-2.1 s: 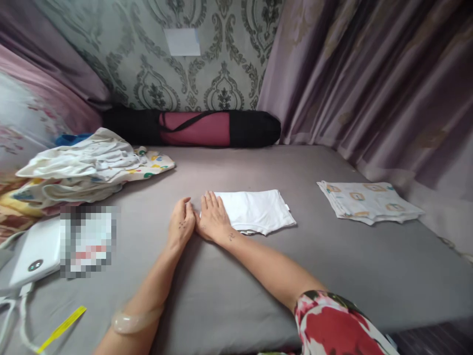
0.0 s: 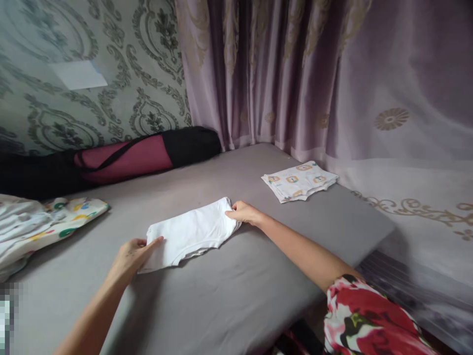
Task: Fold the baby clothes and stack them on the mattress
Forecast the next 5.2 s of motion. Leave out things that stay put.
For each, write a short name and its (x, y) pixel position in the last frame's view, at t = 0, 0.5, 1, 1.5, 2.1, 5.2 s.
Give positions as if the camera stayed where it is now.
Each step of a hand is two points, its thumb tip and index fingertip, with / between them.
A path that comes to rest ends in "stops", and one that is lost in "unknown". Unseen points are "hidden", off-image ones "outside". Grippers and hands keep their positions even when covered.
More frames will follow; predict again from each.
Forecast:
folded plain white baby garment: (191, 235) (210, 218) (291, 178) (307, 174) (300, 178) (292, 180)
left hand: (163, 238)/(149, 248) (179, 210)/(169, 195) (263, 176)/(260, 167) (285, 180)/(280, 170) (281, 187)/(277, 180) unknown
right hand: (226, 214)/(230, 217) (245, 209)/(244, 207) (313, 169)/(311, 167) (329, 157)/(329, 155) (324, 169)/(323, 164) (238, 222)/(237, 208)

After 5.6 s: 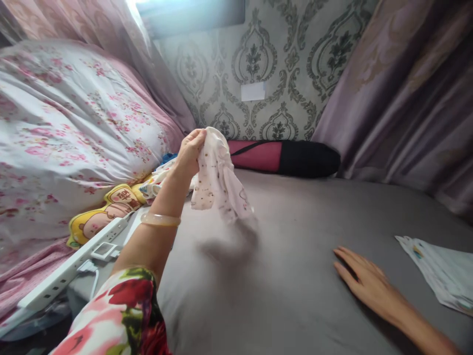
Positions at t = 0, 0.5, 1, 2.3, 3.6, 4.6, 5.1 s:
white baby wrap shirt with hippo print: (220, 179) (261, 233) (292, 254) (280, 274) (306, 190) (302, 201) (302, 191)
left hand: (207, 129)/(207, 136) (286, 153)/(279, 159) (254, 198)/(249, 203) (264, 226)/(264, 240) (280, 159)/(275, 162) (276, 161)/(271, 164) (262, 154)/(262, 156)
right hand: (335, 265)/(332, 250) (300, 245)/(289, 218) (351, 236)/(334, 241) (301, 243)/(298, 250) (380, 160)/(366, 163) (355, 167)/(350, 167) (383, 164)/(363, 161)

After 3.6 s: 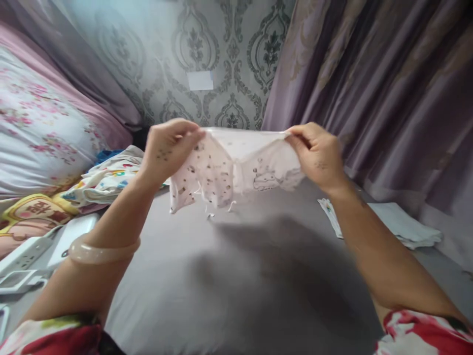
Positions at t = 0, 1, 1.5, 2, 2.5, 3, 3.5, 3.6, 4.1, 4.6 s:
white baby wrap shirt with hippo print: (238, 168) (242, 179) (237, 170) (239, 268) (243, 243) (240, 216) (240, 217) (239, 216) (242, 214) (240, 213)
left hand: (209, 142)/(209, 145) (214, 145)/(213, 149) (197, 139)/(200, 141) (197, 184)/(192, 194) (217, 200)/(215, 203) (219, 183)/(217, 186) (225, 183)/(223, 185) (224, 183)/(223, 185) (251, 190)/(254, 189) (261, 192)/(262, 189)
right hand: (281, 137)/(277, 141) (277, 146)/(275, 146) (283, 140)/(275, 139) (282, 187)/(278, 190) (259, 201)/(261, 204) (255, 185)/(256, 187) (251, 184)/(251, 184) (251, 184)/(251, 184) (289, 201)/(296, 207) (301, 192)/(300, 194)

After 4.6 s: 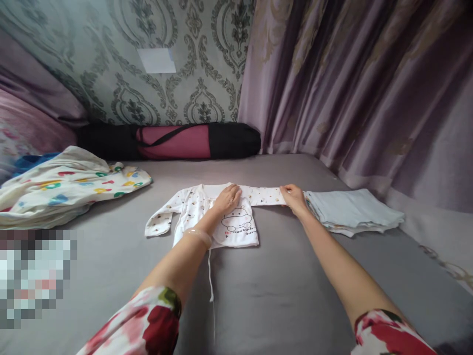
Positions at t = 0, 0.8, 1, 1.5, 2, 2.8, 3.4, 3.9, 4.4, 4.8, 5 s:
left hand: (240, 191)/(241, 188) (246, 200)/(243, 188) (244, 200)/(243, 188) (214, 193)/(216, 184) (163, 218)/(152, 221) (131, 214)/(138, 209) (139, 203)/(135, 208) (131, 203)/(129, 205) (167, 203)/(171, 196) (156, 200)/(157, 195) (151, 206)/(151, 201)
right hand: (282, 187)/(280, 189) (246, 193)/(246, 185) (241, 195)/(244, 187) (222, 196)/(229, 185) (251, 156)/(249, 150) (175, 200)/(184, 190) (174, 202)/(184, 190) (172, 202)/(181, 190) (172, 202)/(177, 191) (174, 195)/(180, 186) (209, 187)/(208, 180)

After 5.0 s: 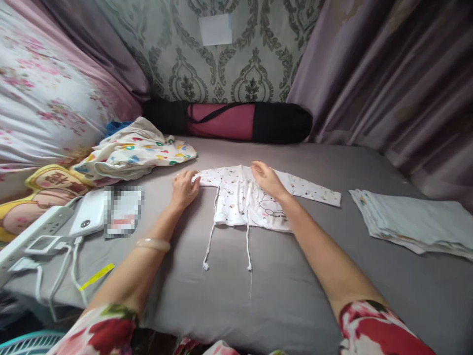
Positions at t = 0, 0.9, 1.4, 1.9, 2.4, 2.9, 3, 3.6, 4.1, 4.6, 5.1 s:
left hand: (199, 178)/(199, 174) (206, 224)/(200, 231) (240, 202)/(236, 201) (245, 219)/(243, 216) (241, 192)/(239, 197) (261, 211)/(262, 215) (263, 215)/(264, 221) (270, 250)/(268, 232) (223, 188)/(223, 194) (226, 214)/(219, 221) (221, 217)/(215, 224)
right hand: (253, 169)/(251, 162) (257, 253)/(256, 258) (269, 191)/(265, 188) (257, 213)/(254, 210) (272, 191)/(271, 189) (265, 192)/(263, 192) (262, 195)/(259, 194) (252, 205)/(247, 207) (255, 176)/(251, 178) (248, 183)/(248, 181) (255, 175)/(253, 174)

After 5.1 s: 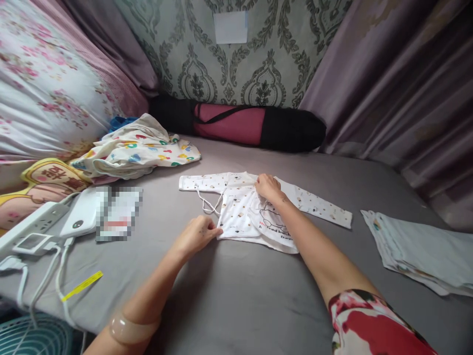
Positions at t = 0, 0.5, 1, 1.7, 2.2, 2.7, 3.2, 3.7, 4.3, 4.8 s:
left hand: (220, 230)/(213, 236) (241, 216)/(235, 198) (242, 195)/(241, 199) (254, 197)/(253, 198) (250, 193)/(253, 186) (266, 233)/(270, 223) (247, 233)/(257, 221) (277, 227)/(271, 207) (258, 237)/(259, 217) (250, 244)/(254, 228)
right hand: (259, 184)/(257, 183) (237, 194)/(241, 181) (250, 211)/(252, 209) (263, 232)/(251, 227) (254, 243)/(249, 240) (297, 252)/(297, 245) (302, 262)/(294, 259) (280, 200)/(279, 191) (269, 229)/(274, 210) (275, 274)/(268, 260)

